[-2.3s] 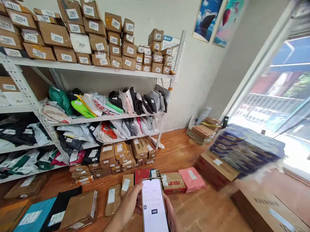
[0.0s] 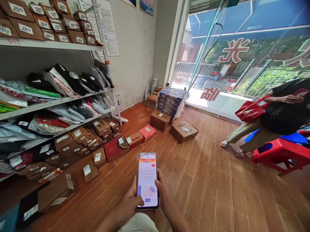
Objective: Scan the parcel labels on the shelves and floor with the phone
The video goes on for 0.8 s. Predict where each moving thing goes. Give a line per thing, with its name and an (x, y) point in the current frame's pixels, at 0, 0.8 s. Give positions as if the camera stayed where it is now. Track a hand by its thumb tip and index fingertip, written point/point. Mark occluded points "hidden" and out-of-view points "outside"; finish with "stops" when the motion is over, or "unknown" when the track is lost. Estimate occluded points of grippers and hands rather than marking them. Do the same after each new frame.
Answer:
smartphone: (148, 181) (139, 185)
left hand: (143, 205)/(139, 171) (130, 210)/(134, 176)
right hand: (155, 179)/(150, 167) (138, 193)/(144, 171)

